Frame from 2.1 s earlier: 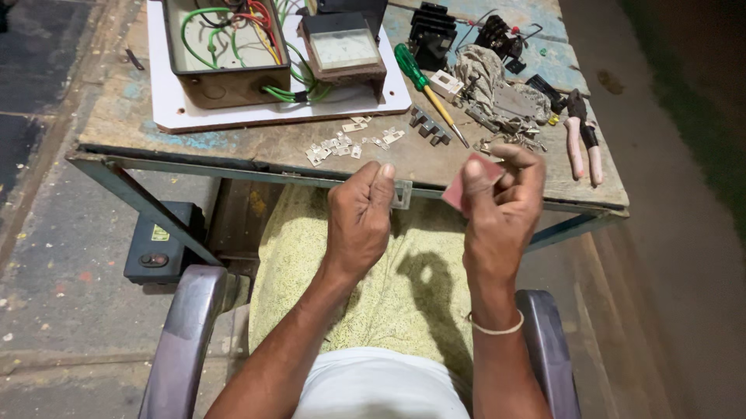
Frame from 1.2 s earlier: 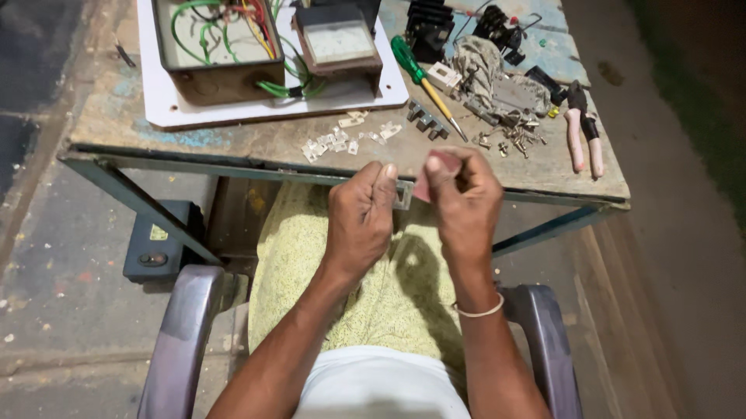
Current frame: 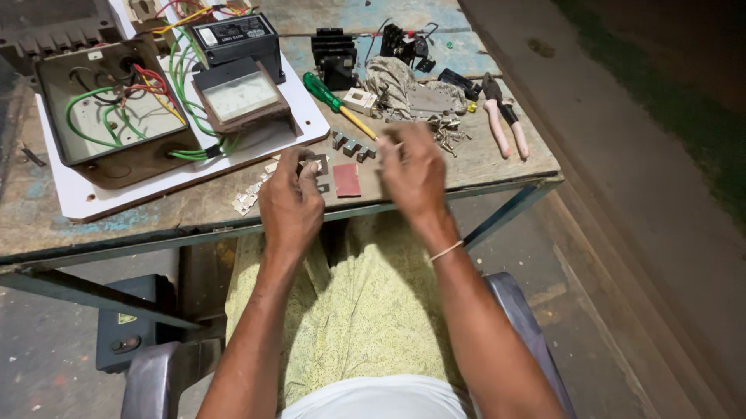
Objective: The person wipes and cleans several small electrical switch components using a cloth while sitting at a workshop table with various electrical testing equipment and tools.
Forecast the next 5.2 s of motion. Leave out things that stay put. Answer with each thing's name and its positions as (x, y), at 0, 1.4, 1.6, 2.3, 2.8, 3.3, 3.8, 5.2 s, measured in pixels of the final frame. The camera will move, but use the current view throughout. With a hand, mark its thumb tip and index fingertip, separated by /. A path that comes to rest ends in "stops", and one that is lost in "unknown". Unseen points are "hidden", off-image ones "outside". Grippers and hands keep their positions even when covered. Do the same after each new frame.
small slotted metal piece: (315, 164) (368, 55) (360, 52) hidden hidden (304, 131) (311, 143) hidden
grey cleaning cloth: (410, 93) (420, 25) (427, 17) (353, 49) (330, 118) (354, 135) (374, 147) (360, 175)
left hand: (312, 169)/(311, 154) (358, 54)/(361, 60) (352, 56)/(356, 63) (350, 77)/(352, 46) (314, 123)/(328, 111) (291, 124)/(301, 134) (297, 147)/(305, 159) (327, 173)/(324, 157)
right hand: (388, 144)/(387, 134) (448, 27)/(441, 3) (461, 4)/outside (359, 65)/(372, 32) (325, 102)/(344, 74) (364, 119)/(359, 104) (383, 141)/(367, 138) (377, 149)/(367, 137)

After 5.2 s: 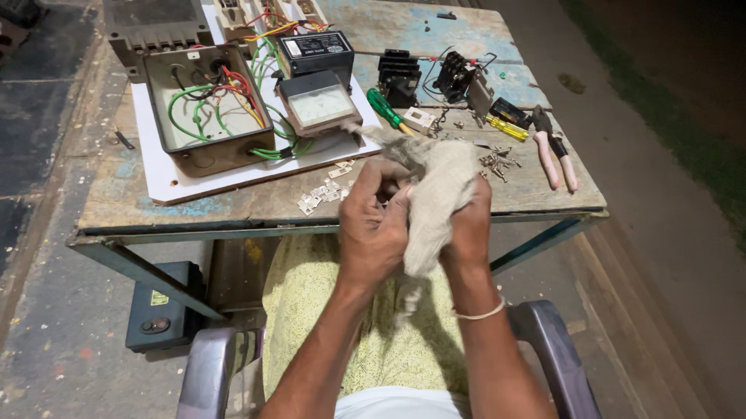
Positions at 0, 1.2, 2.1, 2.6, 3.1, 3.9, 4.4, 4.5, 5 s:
grey cleaning cloth: (435, 192) (430, 210) (450, 202) (449, 189) (427, 192) (541, 208) (524, 215) (522, 213) (519, 225)
left hand: (409, 186)/(411, 172) (407, 191)/(402, 217) (387, 183)/(395, 212) (403, 196)/(411, 197) (398, 200)/(399, 223) (439, 144)/(427, 148) (460, 141)/(452, 131) (482, 109)/(491, 92) (503, 90)/(507, 91)
right hand: (454, 169)/(444, 157) (417, 195)/(420, 175) (435, 186)/(427, 176) (431, 182)/(446, 165) (409, 188)/(408, 175) (573, 182)/(551, 183) (551, 189)/(546, 184) (547, 190)/(541, 185) (545, 207)/(537, 203)

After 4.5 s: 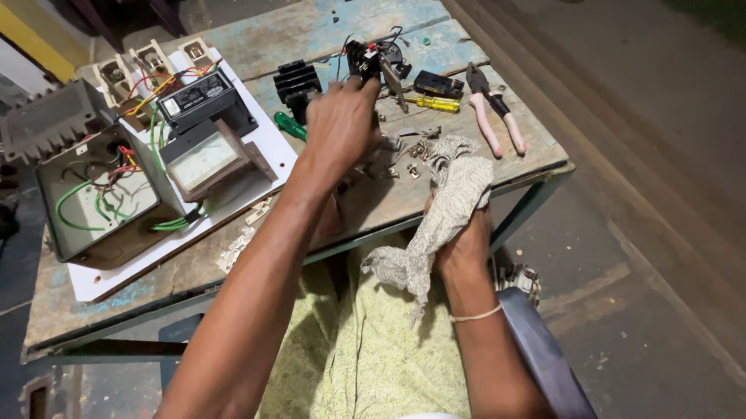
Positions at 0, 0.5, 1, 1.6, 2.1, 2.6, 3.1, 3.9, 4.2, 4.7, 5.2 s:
grey cleaning cloth: (443, 212) (450, 222) (430, 223) (263, 284) (232, 302) (216, 321) (292, 321) (236, 325) (228, 309) (227, 308) (224, 316)
grey metal base plate: (394, 86) (399, 82) (357, 148) (269, 226) (267, 234) (265, 243) (263, 252) (262, 249) hidden hidden hidden
left hand: (368, 114)/(371, 92) (394, 81)/(400, 80) (333, 139)/(342, 125) (194, 230)/(220, 199) (192, 246)/(213, 229) (209, 246)/(240, 219) (160, 258)/(208, 219) (175, 263)/(214, 224) (194, 263)/(242, 223) (210, 259)/(250, 225) (216, 259)/(258, 224)
right hand: (460, 180)/(455, 175) (472, 195)/(464, 191) (424, 204)/(423, 192) (280, 279)/(262, 262) (235, 266)/(217, 255) (226, 285)/(205, 278) (300, 286)/(288, 265) (247, 302)/(219, 299) (233, 281)/(207, 278) (229, 275)/(204, 271) (222, 278)/(197, 276)

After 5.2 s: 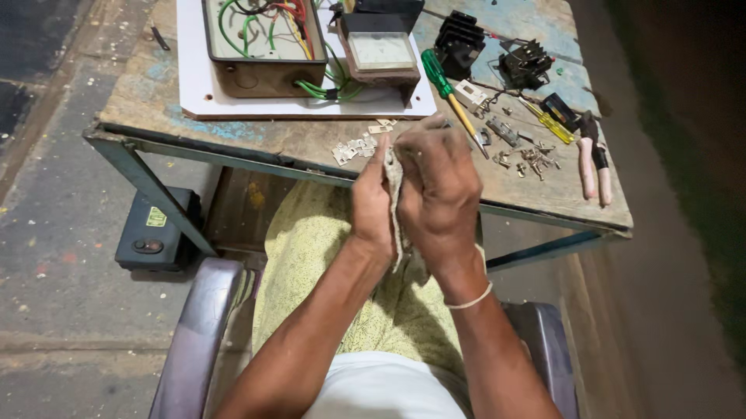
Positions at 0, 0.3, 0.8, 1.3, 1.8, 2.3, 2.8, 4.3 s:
grey cleaning cloth: (395, 192) (395, 249) (386, 242) (413, 237) (397, 212) (402, 180) (399, 182) (380, 179)
grey metal base plate: hidden (405, 162) (393, 156) (393, 163) (390, 157) (389, 150) hidden hidden
left hand: (380, 137)/(437, 128) (365, 125)/(423, 108) (351, 120)/(409, 107) (344, 118)/(404, 104) (348, 123)/(408, 116) (360, 125)/(410, 110) (371, 138)/(414, 135) (359, 140)/(411, 154)
right hand: (407, 156)/(403, 141) (404, 213)/(401, 195) (396, 203)/(394, 187) (440, 196)/(446, 183) (412, 168)/(412, 159) (421, 140)/(423, 134) (418, 136)/(417, 134) (395, 167)/(392, 151)

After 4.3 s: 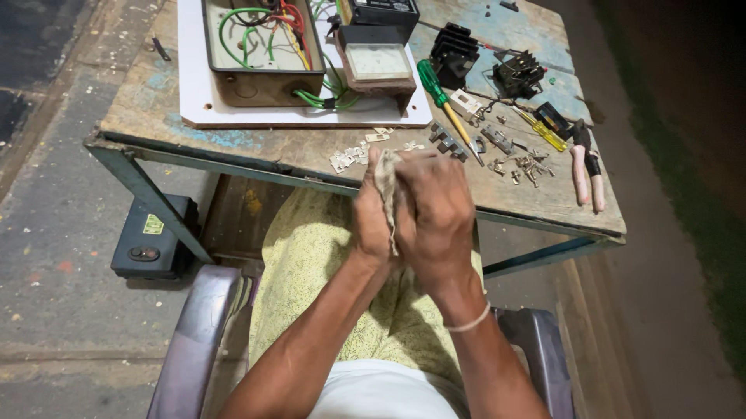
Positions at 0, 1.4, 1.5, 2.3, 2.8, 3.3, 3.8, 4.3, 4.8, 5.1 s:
grey cleaning cloth: (387, 192) (397, 209) (398, 186) (378, 186) (395, 200) (376, 223) (414, 228) (392, 216) (381, 206) (385, 236)
left hand: (367, 154)/(416, 169) (360, 142)/(395, 138) (378, 144)/(410, 148) (351, 150)/(391, 138) (344, 133)/(395, 129) (340, 130)/(391, 122) (349, 131)/(402, 120) (371, 139)/(419, 135) (357, 134)/(410, 134) (356, 134)/(406, 135)
right hand: (401, 181)/(399, 166) (417, 197)/(422, 164) (423, 176)/(425, 150) (399, 195)/(391, 180) (423, 188)/(427, 169) (394, 221)/(390, 205) (452, 191)/(456, 183) (409, 193)/(402, 177) (396, 187)/(390, 177) (395, 211)/(393, 200)

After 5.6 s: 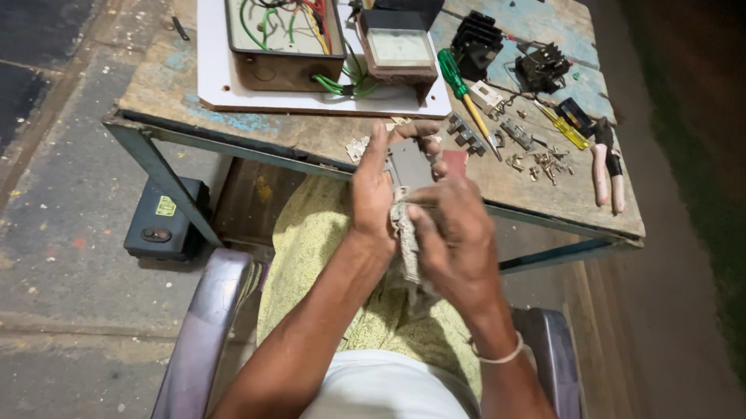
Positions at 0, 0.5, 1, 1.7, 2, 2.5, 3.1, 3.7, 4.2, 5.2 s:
grey cleaning cloth: (408, 242) (428, 232) (436, 238) (436, 232) (416, 220) (420, 256) (410, 191) (404, 169) (404, 167) (392, 237)
grey metal base plate: (409, 166) (406, 167) (396, 167) (395, 168) (405, 157) (414, 167) (425, 141) hidden hidden (402, 171)
left hand: (368, 123)/(425, 130) (367, 122)/(422, 118) (355, 117)/(404, 116) (354, 118)/(399, 122) (367, 122)/(412, 126) (375, 135)/(437, 124) (379, 129)/(440, 126) (378, 131)/(431, 128) (377, 132)/(432, 136) (370, 127)/(430, 147)
right hand: (414, 210)/(412, 209) (468, 199)/(456, 190) (453, 209)/(450, 196) (447, 209)/(439, 191) (421, 200)/(425, 176) (462, 181)/(457, 180) (424, 155)/(424, 146) (428, 167)/(425, 140) (429, 167)/(425, 141) (408, 207)/(402, 192)

